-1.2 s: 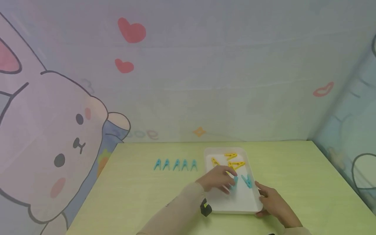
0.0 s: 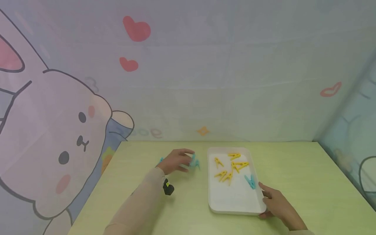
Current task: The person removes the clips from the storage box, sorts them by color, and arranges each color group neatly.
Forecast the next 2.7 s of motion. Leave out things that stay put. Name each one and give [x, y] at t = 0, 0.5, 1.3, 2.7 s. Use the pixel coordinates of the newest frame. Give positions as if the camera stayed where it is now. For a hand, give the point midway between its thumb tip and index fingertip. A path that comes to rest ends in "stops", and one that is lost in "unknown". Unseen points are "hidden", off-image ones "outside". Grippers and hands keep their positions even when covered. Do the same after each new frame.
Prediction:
blue clothespin: [193, 161] [174, 157] [156, 161] [153, 161]
left hand: [192, 154] [174, 150] [157, 153] [175, 146]

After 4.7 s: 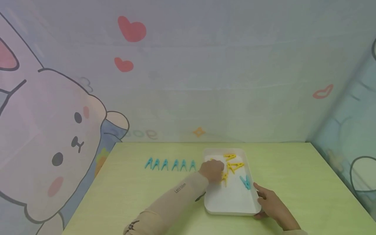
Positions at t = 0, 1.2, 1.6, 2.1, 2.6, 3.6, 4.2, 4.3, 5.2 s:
yellow clothespin: hidden [195, 157] [173, 158] [150, 165] [148, 171] hidden [146, 174] stops
left hand: [216, 170] [194, 156] [174, 156] [153, 164] [148, 167] [164, 158] [189, 161] [192, 161] [221, 172]

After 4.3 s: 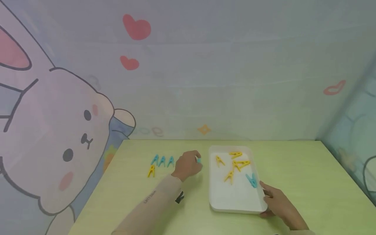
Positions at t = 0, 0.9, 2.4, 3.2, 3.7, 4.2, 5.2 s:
yellow clothespin: [230, 176] [231, 175] [232, 169] [191, 159] [167, 164] [165, 168] hidden
left hand: [197, 159] [226, 170] [227, 168] [190, 156] [166, 162] [163, 168] [171, 157]

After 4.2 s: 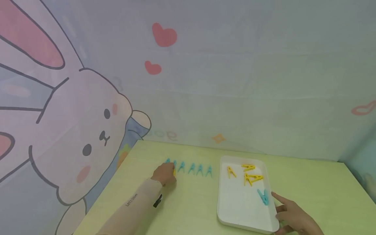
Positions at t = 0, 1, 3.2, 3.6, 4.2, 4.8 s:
yellow clothespin: [231, 172] [231, 172] hidden hidden [235, 166] [217, 167]
left hand: [173, 173] [181, 163] unknown

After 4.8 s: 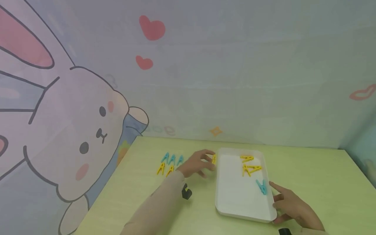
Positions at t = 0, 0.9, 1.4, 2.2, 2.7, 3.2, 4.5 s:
yellow clothespin: [214, 160] [186, 165] [182, 173] stops
left hand: [212, 157] [186, 158] [181, 165] [182, 166] [197, 155] [218, 150] [243, 166]

